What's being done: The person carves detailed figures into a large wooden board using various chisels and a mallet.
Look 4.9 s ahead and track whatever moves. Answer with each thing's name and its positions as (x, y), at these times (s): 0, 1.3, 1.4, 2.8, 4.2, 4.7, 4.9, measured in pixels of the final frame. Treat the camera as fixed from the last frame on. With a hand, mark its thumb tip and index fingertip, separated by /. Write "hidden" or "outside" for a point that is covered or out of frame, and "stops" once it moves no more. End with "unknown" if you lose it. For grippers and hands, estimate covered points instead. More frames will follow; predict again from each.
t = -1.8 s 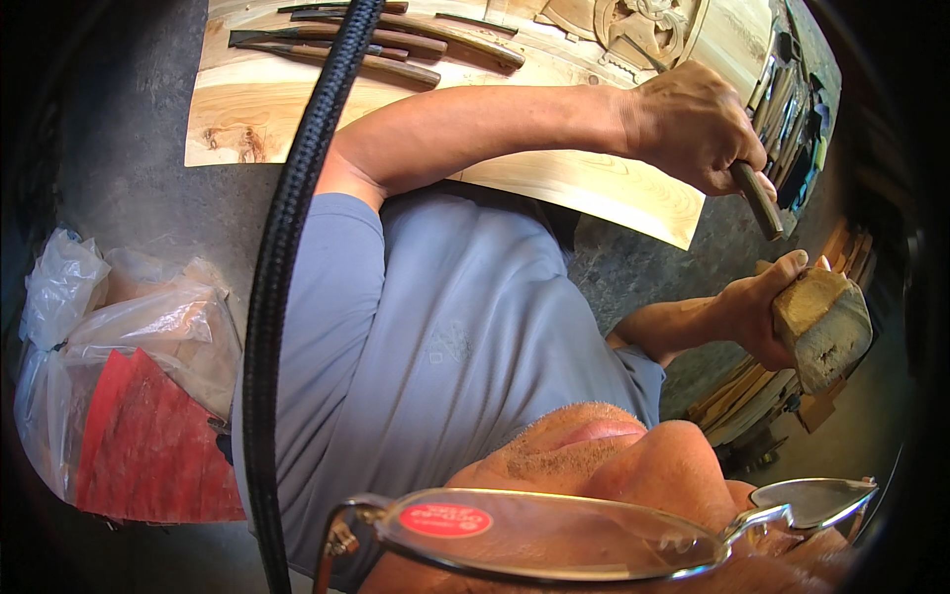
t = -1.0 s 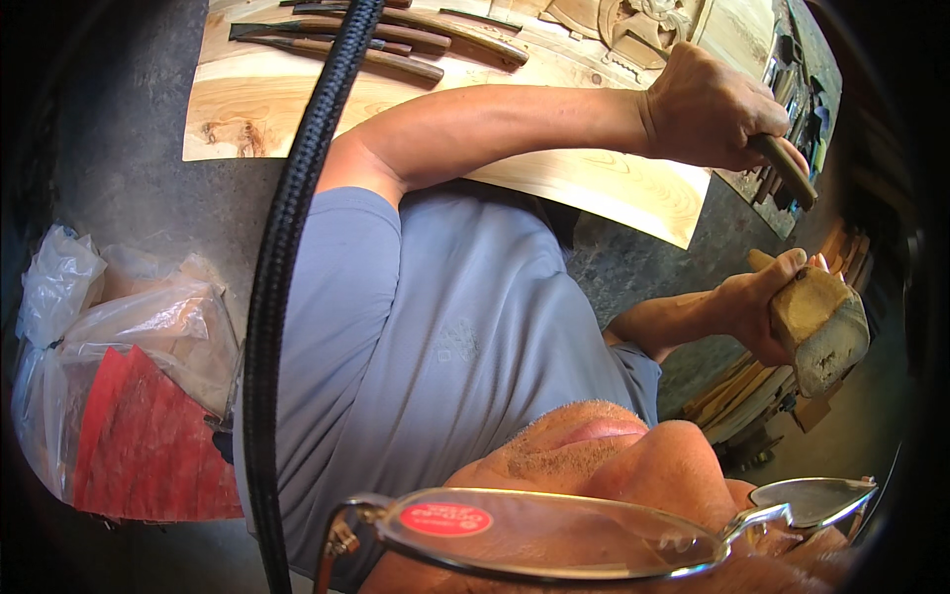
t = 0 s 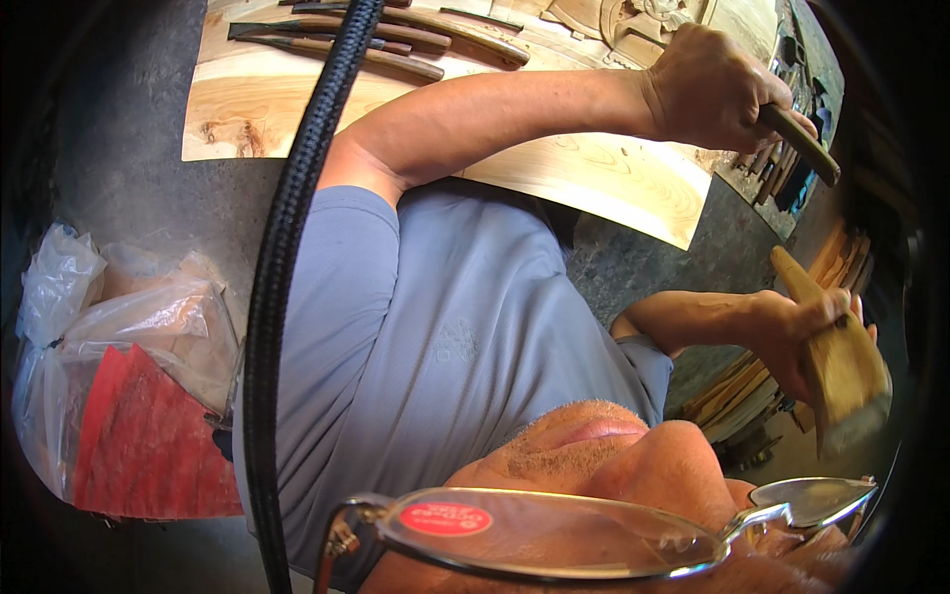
wooden mallet: (834, 353) (693, 185) (693, 185) (695, 215) (697, 206) stops
chisel with dark wooden handle: (760, 110) (646, 195) (647, 195) (730, 144) (738, 134) stops
left hand: (785, 141)/(769, 124) (650, 244)/(678, 233) (653, 243)/(681, 233) (744, 193)/(761, 176) (759, 184)/(774, 166) stops
right hand: (847, 294)/(869, 353) (674, 149)/(722, 154) (675, 150)/(723, 154) (682, 161)/(709, 171) (686, 161)/(724, 162) stops

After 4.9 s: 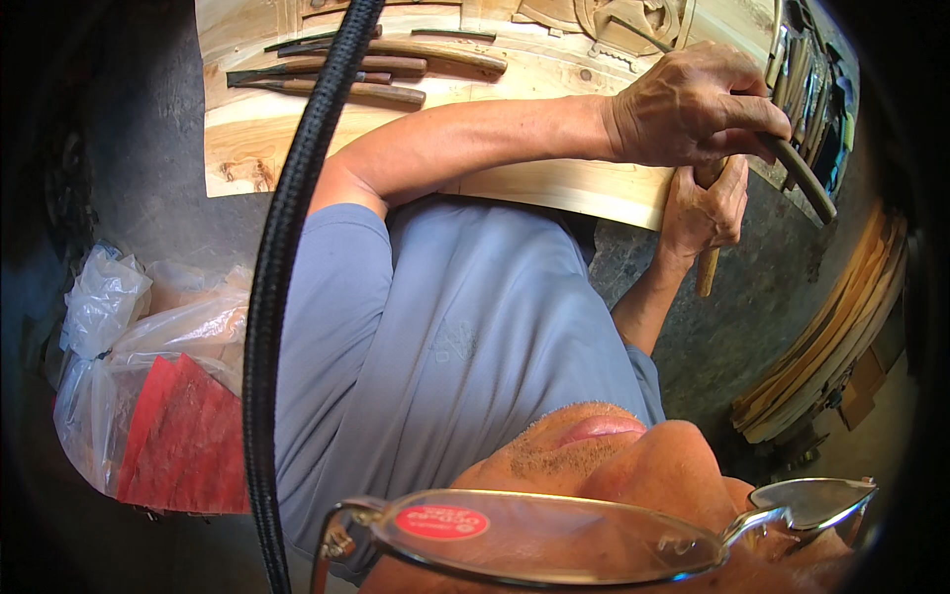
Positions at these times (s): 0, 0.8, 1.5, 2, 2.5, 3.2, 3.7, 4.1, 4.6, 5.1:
wooden mallet: (710, 200) (867, 369) (773, 192) (710, 183) (699, 187) (694, 203) (706, 219) (708, 216) (745, 246) (744, 241)
chisel with dark wooden handle: (735, 111) (744, 68) (669, 177) (608, 163) (712, 14) hidden hidden hidden hidden hidden
left hand: (766, 166)/(778, 136) (766, 110)/(770, 71) (697, 223)/(730, 215) (640, 205)/(659, 182) (720, 45)/(737, 10) unknown

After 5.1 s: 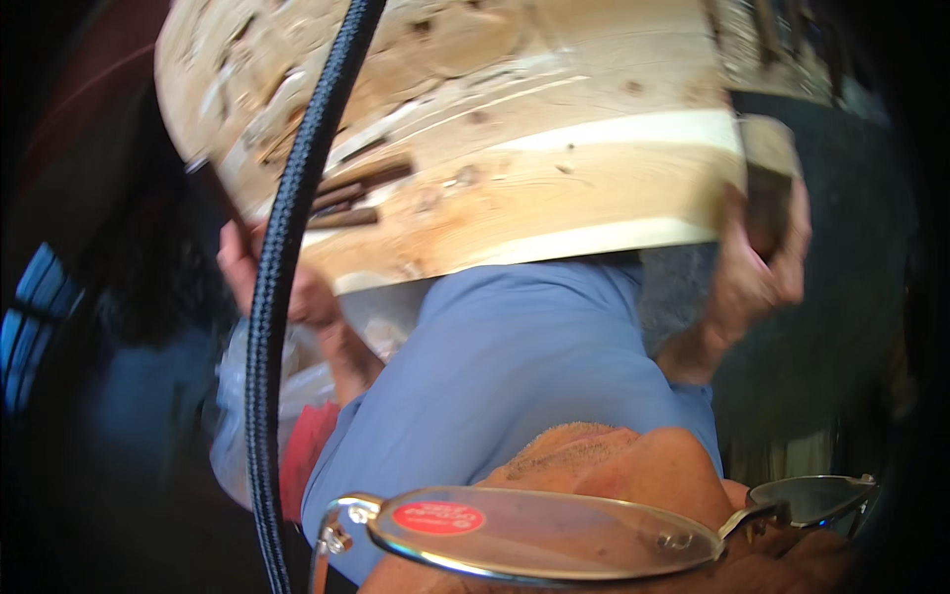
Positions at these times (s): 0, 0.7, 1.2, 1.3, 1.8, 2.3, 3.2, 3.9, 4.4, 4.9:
wooden mallet: (766, 193) (783, 216) (808, 211) (810, 211) (813, 177) (830, 114) (819, 109) (811, 121) (815, 159) (813, 151)
slim chisel with shiny blade: (230, 215) (663, 67) (664, 46) (666, 44) (666, 42) (669, 34) (652, 32) (652, 37) (674, 70) (658, 56)
left hand: (259, 223)/(237, 209) (705, 87)/(698, 59) (696, 66)/(688, 31) (697, 65)/(688, 29) (682, 50)/(686, 20) (673, 41)/(684, 13) (678, 40)/(680, 11) (680, 43)/(677, 21) (698, 83)/(715, 69) (693, 70)/(692, 46)
right hand: (737, 186)/(789, 177) (795, 203)/(809, 164) (806, 169)/(835, 165) (807, 165)/(836, 163) (802, 145)/(828, 145) (804, 74)/(830, 71) (793, 83)/(827, 85) (781, 97)/(815, 99) (796, 128)/(822, 131) (790, 120)/(820, 123)

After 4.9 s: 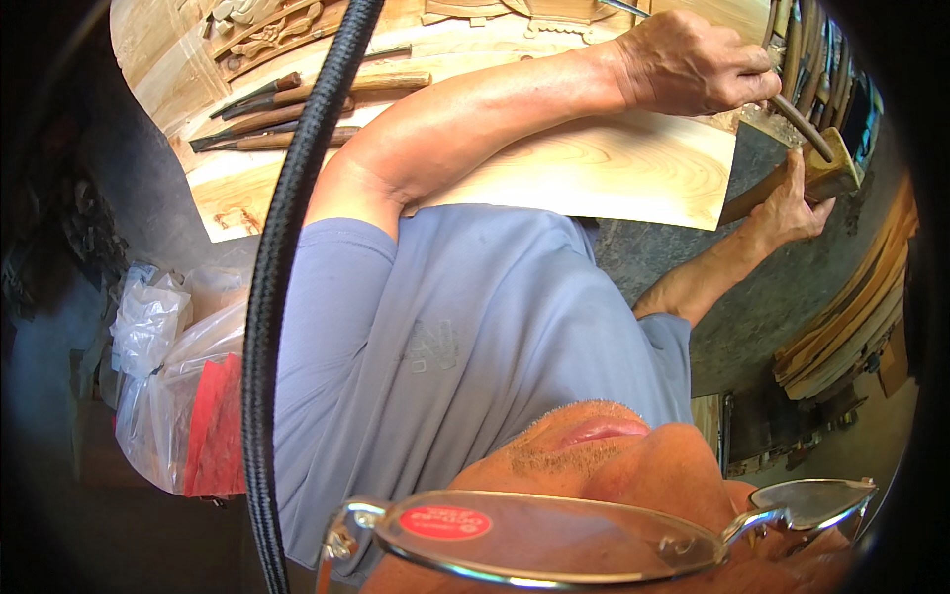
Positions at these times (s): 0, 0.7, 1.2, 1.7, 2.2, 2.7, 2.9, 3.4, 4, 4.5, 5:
wooden mallet: (805, 177) (813, 183) (823, 166) (807, 159) (810, 187) (807, 184) (807, 182) (821, 167) (813, 170) (815, 172) (802, 176)
slim chisel with shiny blade: (727, 65) (732, 63) (725, 58) (715, 49) (724, 69) (729, 69) (729, 68) (728, 58) (723, 55) (728, 57) (720, 70)
left hand: (755, 93)/(765, 77) (757, 92)/(771, 70) (757, 83)/(769, 59) (746, 70)/(737, 62) (744, 99)/(766, 97) (750, 92)/(763, 90) (754, 92)/(761, 84) (744, 74)/(766, 61) (750, 71)/(758, 54) (750, 80)/(758, 69) (741, 93)/(755, 88)
right hand: (794, 147)/(816, 158) (808, 155)/(830, 167) (812, 143)/(839, 160) (787, 134)/(814, 144) (802, 157)/(825, 170) (796, 156)/(820, 167) (796, 155)/(821, 169) (806, 145)/(834, 167) (795, 133)/(824, 149) (801, 142)/(825, 158) (791, 148)/(815, 161)

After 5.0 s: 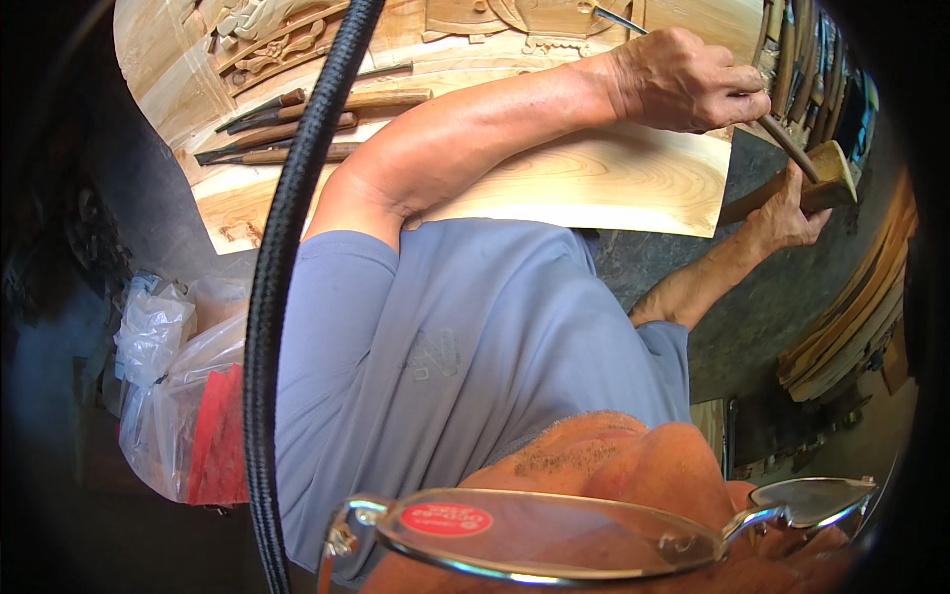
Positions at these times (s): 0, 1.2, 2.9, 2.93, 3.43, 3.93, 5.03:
wooden mallet: (802, 183) (801, 161) (803, 182) (804, 172) (781, 146) (783, 154) (779, 153)
slim chisel with shiny blade: (720, 82) (704, 53) (702, 62) (705, 61) (684, 52) stops
left hand: (740, 104)/(755, 99) (731, 69)/(737, 54) (734, 86)/(742, 60) (734, 86)/(743, 60) (714, 67)/(702, 59) (710, 87)/(720, 72) (704, 79)/(717, 70)
right hand: (790, 155)/(814, 167) (782, 131)/(811, 145) (792, 142)/(821, 164) (786, 141)/(818, 161) (760, 125)/(790, 135) stops

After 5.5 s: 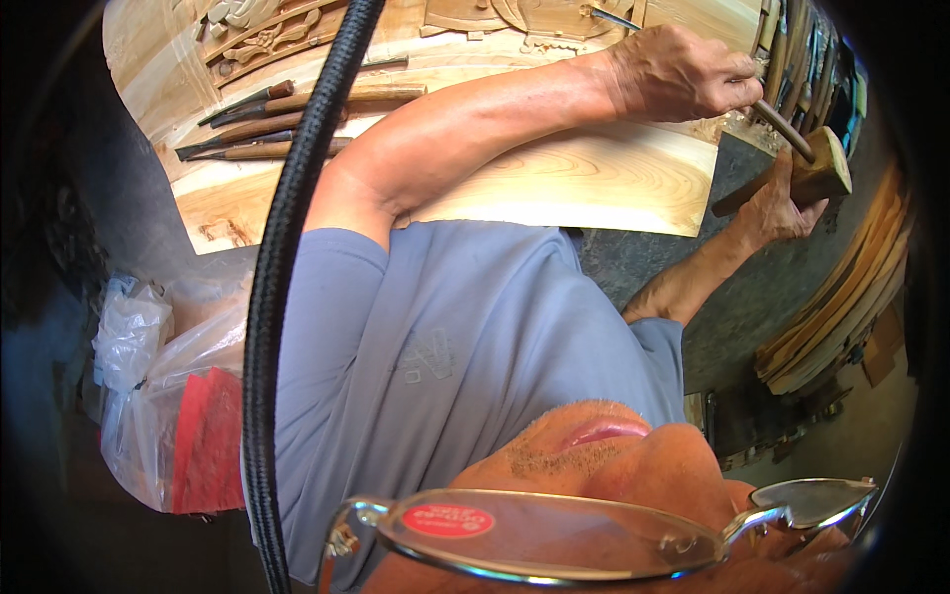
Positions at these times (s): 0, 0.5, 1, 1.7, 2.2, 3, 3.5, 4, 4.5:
wooden mallet: (799, 174) (800, 167) (783, 222) (741, 227) (755, 239) (761, 222) (741, 212) (730, 204) (789, 217)
slim chisel with shiny blade: (712, 73) (711, 68) (716, 120) (598, 95) (690, 183) (680, 9) (650, 26) outside (708, 27)
left hand: (733, 89)/(739, 86) (733, 83)/(733, 78) (725, 139)/(750, 147) (622, 99)/(609, 85) (694, 193)/(718, 176) (715, 59)/(741, 58) (711, 66)/(739, 68) (660, 34)/(683, 26) (689, 40)/(705, 30)
right hand: (787, 149)/(817, 166) (784, 138)/(813, 155) (792, 196)/(808, 204) (769, 225)/(761, 176) (784, 231)/(785, 194) (779, 210)/(770, 179) (757, 199)/(749, 172) (747, 191)/(738, 162) (767, 215)/(803, 203)

